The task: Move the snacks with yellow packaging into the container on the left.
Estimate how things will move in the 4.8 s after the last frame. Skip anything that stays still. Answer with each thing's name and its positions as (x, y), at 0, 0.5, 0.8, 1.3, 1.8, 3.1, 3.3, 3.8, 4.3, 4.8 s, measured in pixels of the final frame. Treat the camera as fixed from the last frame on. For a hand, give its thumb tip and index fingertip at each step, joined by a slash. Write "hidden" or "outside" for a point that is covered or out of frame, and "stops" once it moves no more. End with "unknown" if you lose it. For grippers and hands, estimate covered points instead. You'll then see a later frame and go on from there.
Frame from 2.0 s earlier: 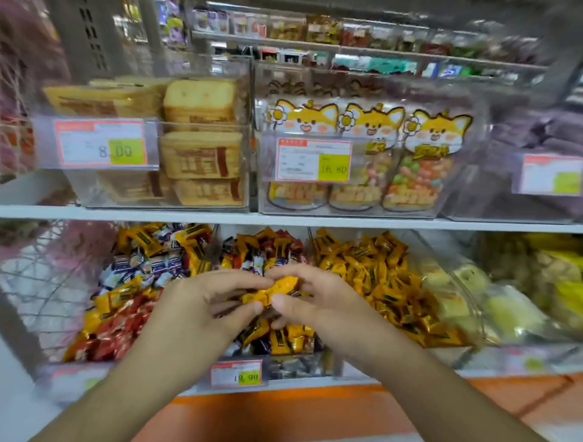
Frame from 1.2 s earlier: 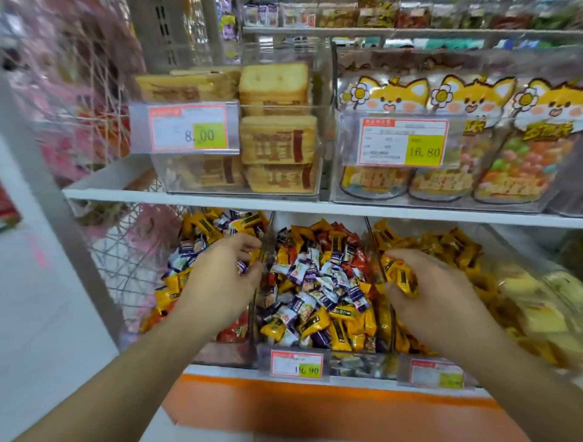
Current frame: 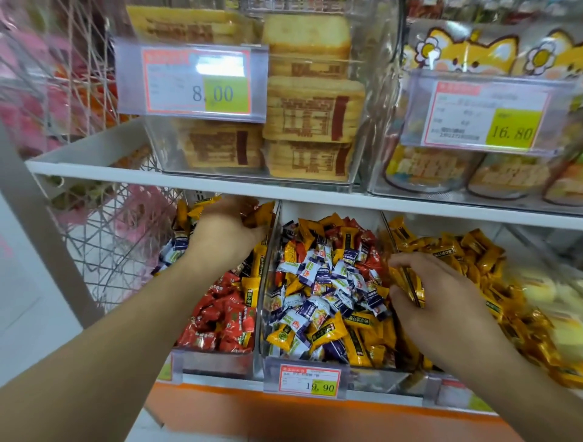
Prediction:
yellow wrapped candy: (260, 215) (259, 253) (369, 294) (406, 300) (486, 286) hidden hidden hidden hidden hidden
bunch of yellow wrapped candies: (202, 208) (202, 208) (202, 208) (202, 208) (202, 208) (200, 209) (213, 205) (225, 251) (467, 262) hidden
left hand: (269, 221)/(261, 215) (258, 241)/(240, 239) (369, 297)/(337, 277) (395, 314)/(384, 293) (346, 277)/(340, 274) (172, 279)/(129, 226) (172, 276)/(130, 227) (193, 258)/(181, 211) (286, 301)/(283, 257) (248, 278)/(233, 231)
right hand: (390, 288)/(386, 260) (339, 313)/(338, 264) (369, 325)/(373, 307) (433, 308)/(425, 243) (470, 301)/(484, 275) (186, 214)/(192, 199) (204, 216)/(207, 204) (209, 252)/(214, 231) (439, 270)/(461, 254) (397, 275)/(396, 246)

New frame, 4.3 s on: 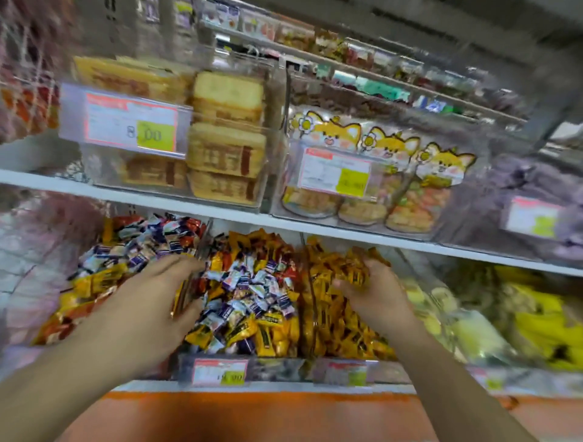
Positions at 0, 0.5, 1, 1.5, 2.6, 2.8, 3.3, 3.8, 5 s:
yellow wrapped candy: (108, 231) (108, 231) (108, 231) (115, 221) (364, 295) (369, 298) hidden hidden hidden
yellow wrapped candy: hidden (184, 266) (184, 266) (184, 266) (184, 266) (179, 269) (139, 240) (274, 296) hidden
left hand: (204, 301)/(206, 264) (171, 281)/(162, 239) (100, 292)/(37, 234) (97, 292)/(40, 235) (186, 305)/(189, 240) (179, 299)/(187, 253) (173, 254)/(157, 243) (292, 298)/(288, 302) (125, 279)/(136, 261)
right hand: (333, 277)/(353, 265) (298, 280)/(301, 257) (94, 242)/(112, 210) (90, 231)/(104, 215) (344, 305)/(350, 270) (346, 302)/(352, 270) (319, 297)/(324, 263) (276, 314)/(278, 280) (272, 297)/(271, 267)

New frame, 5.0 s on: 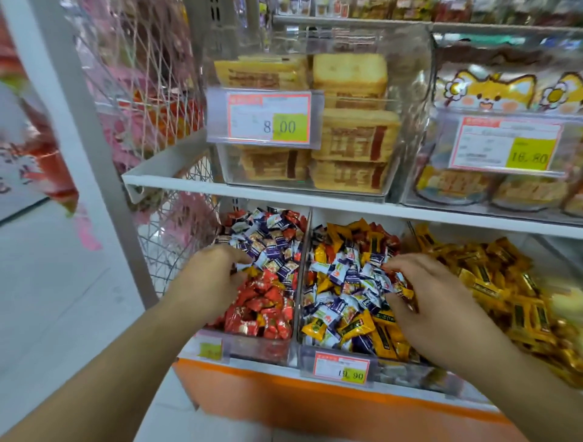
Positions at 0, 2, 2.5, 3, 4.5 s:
yellow wrapped candy: hidden (220, 270) (213, 272) (212, 281) hidden
left hand: (243, 270)/(250, 254) (227, 301)/(179, 229) unknown
right hand: (388, 294)/(383, 261) (333, 289)/(325, 258) (218, 278)/(206, 255) (218, 290)/(214, 268) (469, 273)/(460, 269)

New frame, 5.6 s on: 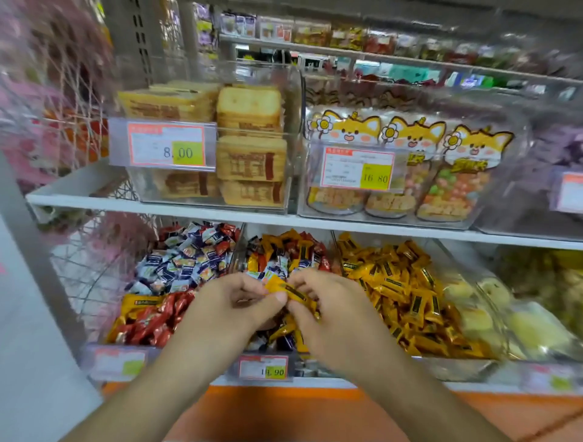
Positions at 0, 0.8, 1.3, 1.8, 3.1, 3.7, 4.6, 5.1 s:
yellow wrapped candy: (141, 303) (141, 303) (122, 304) (127, 273) hidden hidden hidden hidden
yellow wrapped candy: hidden hidden hidden hidden hidden (168, 305) (149, 269) (283, 299)
left hand: (289, 291)/(273, 300) (149, 314)/(103, 244) (124, 359)/(102, 258) (130, 348)/(98, 248) (141, 342)/(114, 241) (131, 357)/(98, 256) (166, 287)/(161, 275) (279, 305)/(276, 279)
right hand: (286, 300)/(283, 286) (278, 294)/(271, 274) (123, 303)/(123, 291) (120, 273)/(121, 262) (197, 283)/(190, 268) (164, 319)/(153, 299) (156, 247)/(166, 257) (290, 312)/(288, 293)

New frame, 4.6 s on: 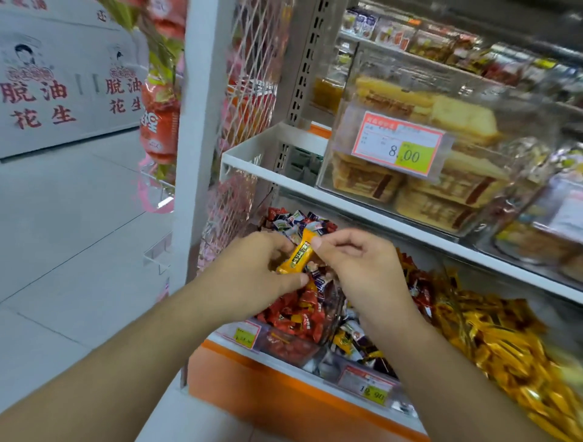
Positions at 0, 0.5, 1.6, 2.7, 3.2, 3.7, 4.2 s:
yellow wrapped candy: (299, 253) (428, 330) hidden hidden hidden hidden hidden
yellow wrapped candy: (239, 288) (239, 288) (239, 288) (241, 258) (323, 276) (463, 342) (578, 348)
left hand: (310, 276)/(301, 261) (428, 337)/(421, 306) (260, 318)/(243, 223) (256, 313)/(233, 222) (318, 257)/(328, 246) (493, 388)/(448, 353) (538, 384)/(510, 334)
right hand: (315, 235)/(319, 247) (433, 346)/(434, 325) (345, 298)/(335, 285) (259, 249)/(250, 253) (334, 252)/(330, 252) (450, 342)/(451, 332) outside

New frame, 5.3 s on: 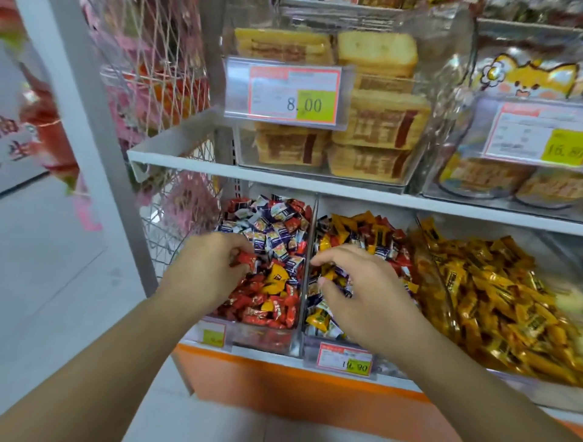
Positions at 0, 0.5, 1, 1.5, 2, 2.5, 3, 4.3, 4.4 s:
yellow wrapped candy: (276, 278) (275, 277) (275, 275) (330, 260) (482, 271) hidden hidden hidden hidden
yellow wrapped candy: hidden hidden hidden hidden hidden (268, 306) (268, 306) (368, 278) (395, 270)
left hand: (248, 261)/(255, 246) (282, 293)/(284, 264) (269, 262)/(275, 264) (306, 242)/(313, 231) (387, 276)/(386, 256) (271, 267)/(281, 263) (233, 272)/(248, 275) (353, 274)/(359, 265) (357, 271)/(362, 263)
right hand: (320, 275)/(308, 260) (342, 282)/(329, 265) (351, 282)/(337, 268) (316, 287)/(331, 223) (446, 283)/(455, 282) (399, 278)/(397, 239) (356, 285)/(350, 256) (373, 293)/(368, 271) (407, 283)/(403, 257)

